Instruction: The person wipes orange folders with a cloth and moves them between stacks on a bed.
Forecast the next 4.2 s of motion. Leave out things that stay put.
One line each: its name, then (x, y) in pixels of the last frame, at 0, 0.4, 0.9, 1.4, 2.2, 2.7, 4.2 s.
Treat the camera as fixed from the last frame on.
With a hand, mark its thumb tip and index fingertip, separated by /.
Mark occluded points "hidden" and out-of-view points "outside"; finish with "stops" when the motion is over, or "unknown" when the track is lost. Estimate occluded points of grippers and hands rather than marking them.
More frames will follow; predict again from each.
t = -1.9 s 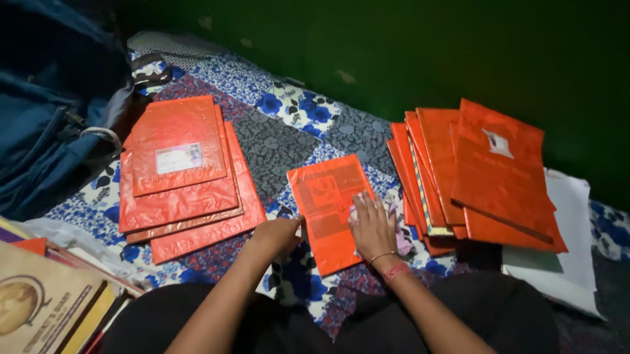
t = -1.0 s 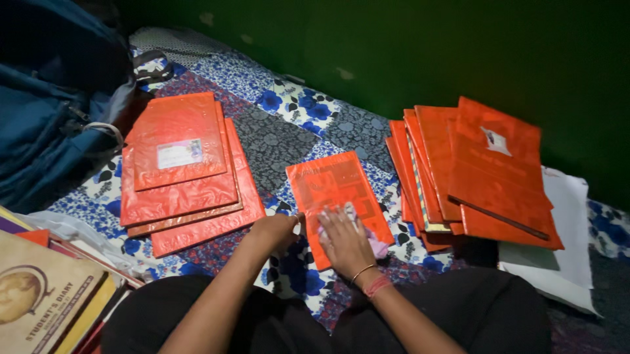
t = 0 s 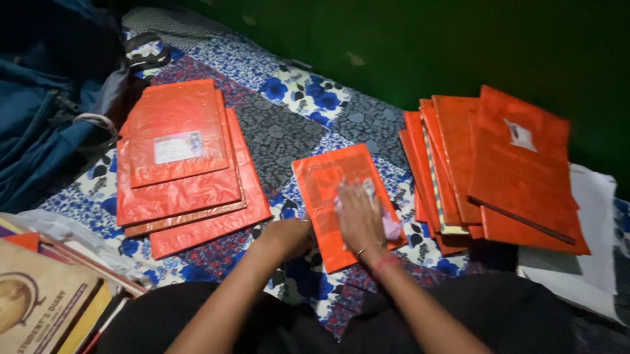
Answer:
pink and white cloth: (376, 214) (353, 184) (354, 215) (404, 239) (434, 245) (550, 206) (379, 216)
orange folder with label and printed back: (346, 206) (346, 206) (346, 206) (344, 206) (378, 191) (568, 95) (525, 165)
left hand: (313, 242)/(305, 228) (314, 246)/(306, 234) (309, 247)/(305, 245) (306, 247)/(310, 235) (313, 248)/(304, 238) (312, 246)/(310, 229) (222, 158)/(200, 139)
right hand: (339, 206)/(341, 184) (316, 179)/(320, 156) (315, 225)/(311, 199) (389, 225)/(398, 209) (414, 209)/(407, 187) (535, 184)/(555, 188) (363, 228)/(376, 190)

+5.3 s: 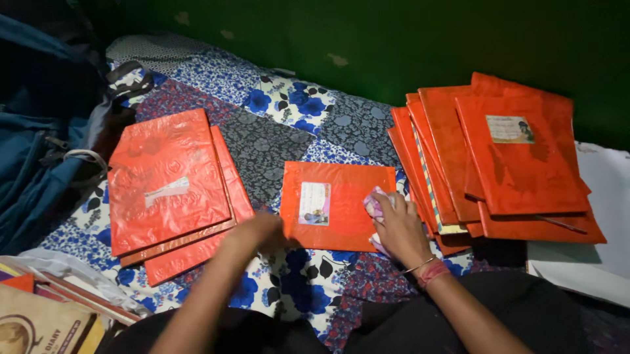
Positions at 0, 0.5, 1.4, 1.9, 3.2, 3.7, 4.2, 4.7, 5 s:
pink and white cloth: (380, 216) (393, 211) (377, 210) (331, 198) (353, 163) (362, 210) (345, 238) (337, 222) (330, 204)
left hand: (283, 248)/(277, 246) (292, 217)/(266, 201) (317, 280)/(308, 244) (307, 247)/(295, 209) (304, 238)/(296, 206) (308, 241)/(295, 206) (315, 243)/(298, 207) (312, 241)/(300, 206) (309, 245)/(299, 206)
right hand: (375, 223)/(374, 195) (385, 213)/(389, 186) (352, 223)/(361, 188) (308, 209)/(299, 189) (331, 155)/(325, 142) (341, 205)/(339, 187) (311, 243)/(310, 224) (304, 226)/(302, 206) (298, 209)/(295, 191)

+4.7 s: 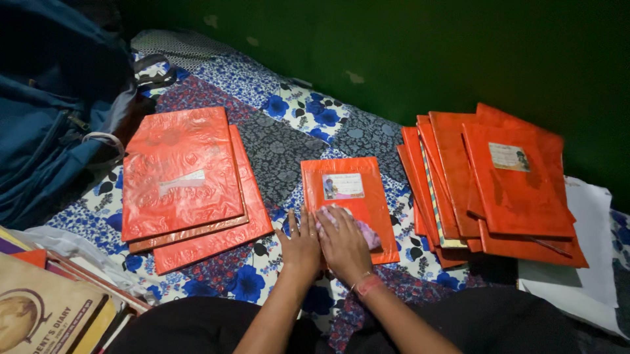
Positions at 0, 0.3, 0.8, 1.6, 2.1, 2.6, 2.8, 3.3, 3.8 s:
pink and white cloth: (354, 230) (347, 212) (338, 189) (371, 173) (381, 191) (370, 224) (359, 235) (404, 255) (391, 235)
left hand: (320, 248)/(310, 213) (318, 252)/(310, 212) (319, 252)/(308, 214) (314, 246)/(309, 213) (319, 253)/(308, 213) (315, 248)/(306, 209) (315, 238)/(302, 209) (314, 238)/(302, 211) (329, 228)/(306, 219)
right hand: (321, 232)/(320, 212) (315, 215)/(313, 197) (308, 193)/(306, 173) (347, 168)/(349, 148) (357, 188)/(361, 168) (337, 221)/(339, 198) (324, 239)/(323, 215) (373, 256)/(362, 235) (363, 242)/(359, 220)

